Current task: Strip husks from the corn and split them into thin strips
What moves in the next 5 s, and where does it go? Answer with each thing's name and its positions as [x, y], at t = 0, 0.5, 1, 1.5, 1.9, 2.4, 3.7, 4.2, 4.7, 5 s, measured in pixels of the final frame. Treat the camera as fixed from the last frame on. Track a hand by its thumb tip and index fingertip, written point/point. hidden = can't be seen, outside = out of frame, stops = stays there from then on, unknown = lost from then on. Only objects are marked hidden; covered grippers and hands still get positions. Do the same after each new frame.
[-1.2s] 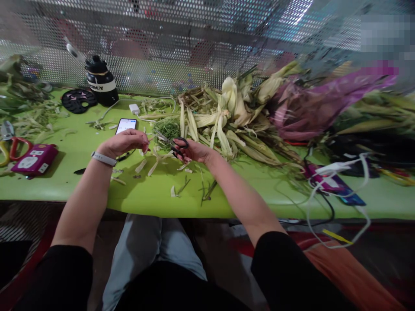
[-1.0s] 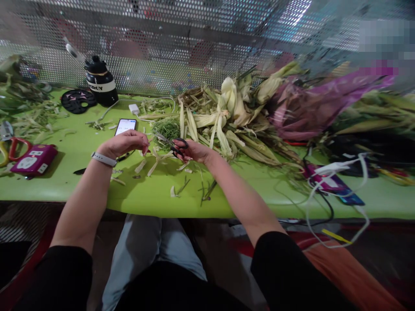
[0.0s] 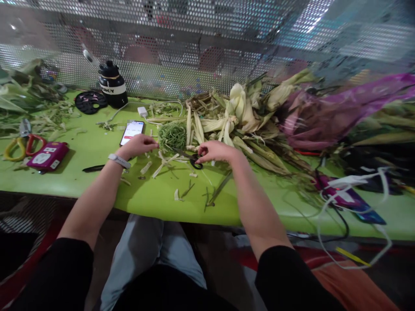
small pale husk piece: [158, 143] [157, 127] [172, 141] [177, 137] [177, 141] [176, 143] [168, 144] [173, 150] hidden hidden
long narrow husk strip: hidden hidden hidden [225, 139] [225, 139] [225, 139] [225, 139] [219, 144] [216, 125] [199, 124]
left hand: [160, 145]/[157, 148] [155, 133]/[157, 130] [174, 147]/[174, 147] [174, 145]/[173, 137] [173, 148]/[173, 141] [175, 151]/[176, 145] [180, 153]/[176, 153] [176, 160]/[177, 158] [173, 147]/[167, 154] [183, 158]/[179, 158]
right hand: [197, 163]/[200, 157] [171, 159]/[173, 157] [176, 145]/[182, 149] [184, 139]/[184, 142] [178, 149]/[177, 146] [175, 152]/[175, 149] [174, 148]/[173, 151] [217, 133]/[224, 142] [203, 126]/[214, 133] [181, 131]/[188, 142]

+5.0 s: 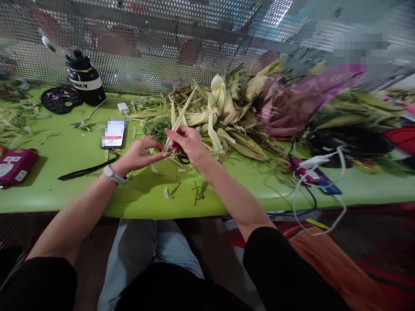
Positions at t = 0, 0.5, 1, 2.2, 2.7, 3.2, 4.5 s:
black-handled scissors: [180, 156] [180, 156] [180, 156] [180, 156] [180, 156] [180, 156] [171, 147]
long narrow husk strip: [180, 119] [178, 113] [184, 116] [178, 118] [184, 114] [146, 91] [109, 144]
left hand: [169, 156]/[165, 156] [164, 144]/[164, 149] [162, 138]/[162, 147] [164, 151]/[163, 157] [163, 151]/[161, 156] [155, 136]/[154, 137] [132, 118]/[138, 130]
right hand: [164, 128]/[173, 138] [160, 135]/[168, 139] [162, 136]/[168, 140] [162, 136]/[166, 142] [163, 132]/[172, 141] [177, 146]/[179, 144] [160, 152]/[168, 150]

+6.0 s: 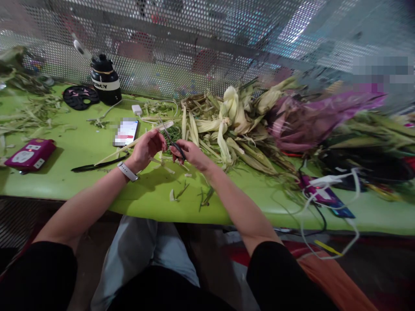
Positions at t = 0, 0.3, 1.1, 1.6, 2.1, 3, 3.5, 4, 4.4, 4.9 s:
black-handled scissors: [176, 148] [189, 143] [201, 163] stops
long narrow husk strip: [134, 143] [117, 134] [184, 129] [204, 156] [204, 156] hidden hidden hidden hidden hidden
broad pale corn husk: [194, 129] [194, 129] [200, 124] [232, 81] [219, 79] [193, 103] [178, 92] [177, 96] [179, 96] [191, 110]
left hand: [157, 129]/[163, 142] [138, 118]/[143, 127] [195, 161]/[187, 160] [204, 131]/[201, 128] [204, 125]/[197, 125] [197, 128]/[189, 128] [194, 118]/[187, 120] [195, 111]/[189, 115] [194, 108]/[189, 114] [190, 138]/[184, 140]
right hand: [166, 150]/[173, 153] [177, 150]/[186, 149] [197, 135]/[199, 139] [215, 119]/[212, 122] [198, 129]/[196, 127] [196, 128]/[195, 127] [189, 135]/[189, 137] [201, 127]/[197, 131] [205, 128]/[199, 131] [194, 123]/[188, 130]

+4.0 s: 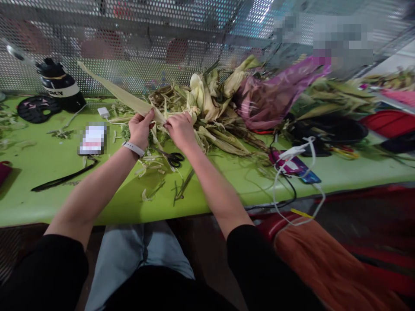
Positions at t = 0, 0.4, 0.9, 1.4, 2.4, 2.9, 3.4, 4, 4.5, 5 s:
broad pale corn husk: [126, 98] [129, 97] [133, 112] [139, 116] [137, 130] [137, 130] [140, 133] [140, 131] [140, 127] hidden
left hand: [155, 109]/[151, 114] [154, 106]/[151, 113] [150, 138]/[146, 141] [142, 140]/[140, 140] [147, 150]/[146, 151] [146, 150]/[144, 154] [145, 150]/[144, 155] [145, 151]/[144, 154] [144, 150]/[143, 152] unknown
right hand: [167, 124]/[165, 128] [170, 124]/[166, 128] [149, 122]/[151, 130] [141, 131]/[153, 139] [146, 147]/[149, 148] [147, 148]/[152, 150] [148, 149]/[154, 152] [150, 148]/[153, 151] [150, 147]/[153, 148] [192, 124]/[200, 117]

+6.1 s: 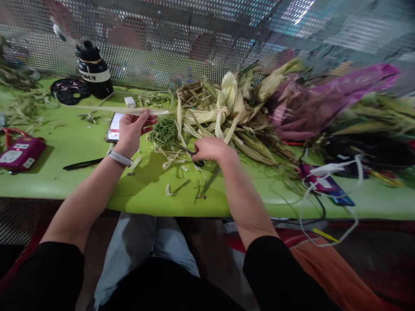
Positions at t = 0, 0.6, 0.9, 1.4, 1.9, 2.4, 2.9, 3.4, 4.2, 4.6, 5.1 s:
black-handled scissors: [193, 156] [197, 152] [197, 130] [177, 135] [172, 134] [172, 134] [188, 129] [214, 122] [220, 120] [206, 125] [211, 121]
broad pale corn husk: [120, 110] [119, 122] [123, 126] [134, 135] [133, 135] [132, 134] [152, 125] [173, 116] [176, 123] [169, 119] [171, 120]
left hand: [151, 109]/[150, 114] [146, 110]/[143, 113] [141, 108]/[147, 114] [156, 116]/[158, 121] [158, 116]/[160, 122] [157, 116]/[159, 121] [169, 144]/[167, 146] [159, 137]/[150, 146] [162, 138]/[152, 147] [160, 132]/[160, 140] [156, 132]/[149, 137]
right hand: [195, 159]/[199, 157] [204, 159]/[206, 155] [195, 142]/[200, 135] [166, 137]/[177, 139] [162, 140]/[177, 140] [164, 138]/[179, 139] [178, 129]/[187, 130] [208, 129]/[209, 133] [205, 126]/[214, 128] [196, 134]/[203, 133] [200, 126]/[205, 132]

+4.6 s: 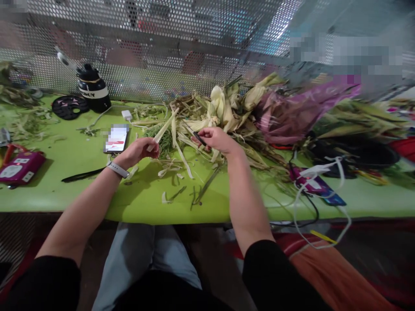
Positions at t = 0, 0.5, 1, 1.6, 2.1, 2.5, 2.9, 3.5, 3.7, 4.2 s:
black-handled scissors: [196, 136] [200, 132] [195, 134] [194, 137] [191, 149] [186, 157] [186, 157] hidden hidden hidden
broad pale corn husk: [163, 130] [166, 131] [165, 129] [164, 132] [165, 129] [173, 138] [166, 146] [155, 133] [155, 130] [156, 128]
left hand: [156, 142]/[156, 150] [152, 143]/[146, 148] [151, 141]/[146, 147] [154, 142]/[151, 150] [159, 139]/[158, 141] [159, 140]/[155, 142] [162, 145]/[157, 147] [163, 138]/[157, 143] [165, 141]/[158, 147] [166, 140]/[160, 147]
right hand: [190, 143]/[197, 142] [192, 136]/[198, 141] [189, 138]/[196, 143] [185, 141]/[198, 141] [190, 154]/[195, 152] [191, 148]/[195, 146] [170, 150]/[177, 155] [160, 151]/[166, 142] [162, 152]/[162, 148] [161, 147]/[164, 149]

